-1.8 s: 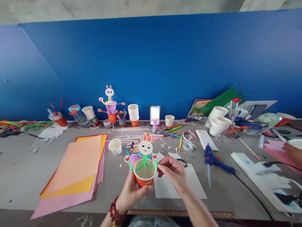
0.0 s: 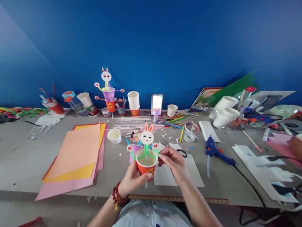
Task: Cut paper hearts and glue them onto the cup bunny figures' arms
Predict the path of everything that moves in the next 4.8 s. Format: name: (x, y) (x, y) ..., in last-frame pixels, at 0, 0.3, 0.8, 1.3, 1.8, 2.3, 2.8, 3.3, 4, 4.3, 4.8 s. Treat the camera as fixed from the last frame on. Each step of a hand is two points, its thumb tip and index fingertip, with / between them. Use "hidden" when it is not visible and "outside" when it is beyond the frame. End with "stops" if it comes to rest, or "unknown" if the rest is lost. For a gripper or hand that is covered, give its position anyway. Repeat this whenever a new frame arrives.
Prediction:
left hand: (151, 174)/(148, 153) (148, 168)/(145, 152) (149, 166)/(146, 148) (150, 166)/(148, 150) (152, 169)/(146, 145) (152, 170)/(148, 148) (152, 175)/(146, 147) (152, 174)/(151, 155) (149, 174)/(141, 143) (149, 174)/(142, 143) (150, 177)/(143, 143)
right hand: (159, 154)/(161, 157) (157, 151)/(159, 155) (157, 149)/(159, 152) (158, 147)/(159, 151) (160, 149)/(162, 152) (160, 150)/(161, 153) (161, 152)/(162, 157) stops

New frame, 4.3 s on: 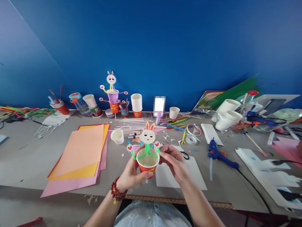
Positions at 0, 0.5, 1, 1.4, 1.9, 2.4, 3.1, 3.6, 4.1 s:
left hand: (151, 174)/(145, 143) (152, 177)/(145, 143) (153, 177)/(144, 144) (154, 178)/(145, 143) (152, 176)/(144, 143) (150, 172)/(144, 143) (134, 162)/(143, 146) (134, 159)/(144, 146) (137, 158)/(144, 146)
right hand: (161, 152)/(162, 154) (162, 154)/(164, 155) (164, 154)/(165, 157) (164, 155)/(167, 157) (163, 153)/(165, 155) (162, 154)/(164, 156) (163, 157)/(166, 159) stops

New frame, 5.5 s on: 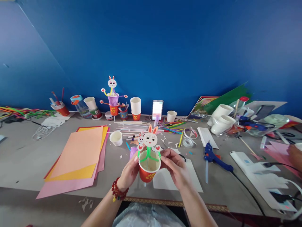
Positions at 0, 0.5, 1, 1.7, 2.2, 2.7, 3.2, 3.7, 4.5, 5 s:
left hand: (137, 156)/(144, 147) (138, 155)/(145, 146) (137, 156)/(145, 146) (137, 157)/(144, 148) (137, 158)/(145, 148) (137, 157)/(145, 147) (136, 158)/(145, 148) (138, 156)/(145, 147) (141, 168)/(142, 145) (144, 171)/(142, 143)

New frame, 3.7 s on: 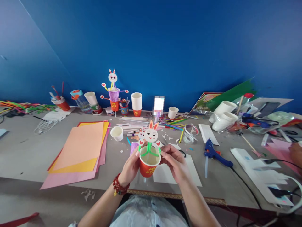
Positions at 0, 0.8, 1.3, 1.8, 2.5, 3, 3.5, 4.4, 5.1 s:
blue hot glue gun: (213, 153) (213, 153) (213, 153) (213, 153) (213, 153) (213, 153) (213, 153) (213, 153) (231, 148)
left hand: (139, 151)/(146, 142) (142, 162)/(143, 140) (144, 165)/(143, 138) (142, 163)/(142, 140) (145, 167)/(144, 141) (147, 174)/(148, 142) (147, 176)/(151, 145) (149, 171)/(151, 142) (150, 166)/(150, 141)
right hand: (162, 152)/(164, 155) (160, 151)/(161, 153) (161, 151)/(161, 152) (175, 153)/(173, 154) (164, 155)/(159, 151) (163, 155)/(158, 153) (160, 153)/(157, 153) (220, 162)/(218, 152) (224, 146)/(222, 147)

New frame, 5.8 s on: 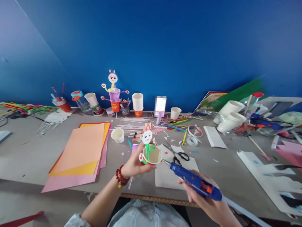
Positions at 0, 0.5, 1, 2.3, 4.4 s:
red cup bunny with green straw arms: (151, 154) (153, 153) (152, 153) (153, 154) (146, 152)
blue hot glue gun: (196, 183) (180, 192) (178, 192) (181, 193) (227, 159)
left hand: (156, 169)/(154, 142) (159, 166)/(154, 140) (159, 165)/(153, 141) (159, 166)/(154, 142) (150, 159)/(145, 138)
right hand: (185, 183)/(182, 180) (179, 191)/(174, 187) (179, 190)/(177, 192) (179, 193)/(180, 193) unknown

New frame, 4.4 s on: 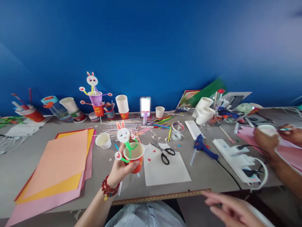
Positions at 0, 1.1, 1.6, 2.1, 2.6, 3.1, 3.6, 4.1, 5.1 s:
left hand: (137, 159)/(131, 140) (142, 169)/(136, 149) (143, 170)/(137, 147) (143, 171)/(137, 149) (142, 170)/(137, 149) (142, 168)/(136, 150) (142, 167)/(136, 147) (142, 167)/(136, 149) (140, 167)/(133, 149)

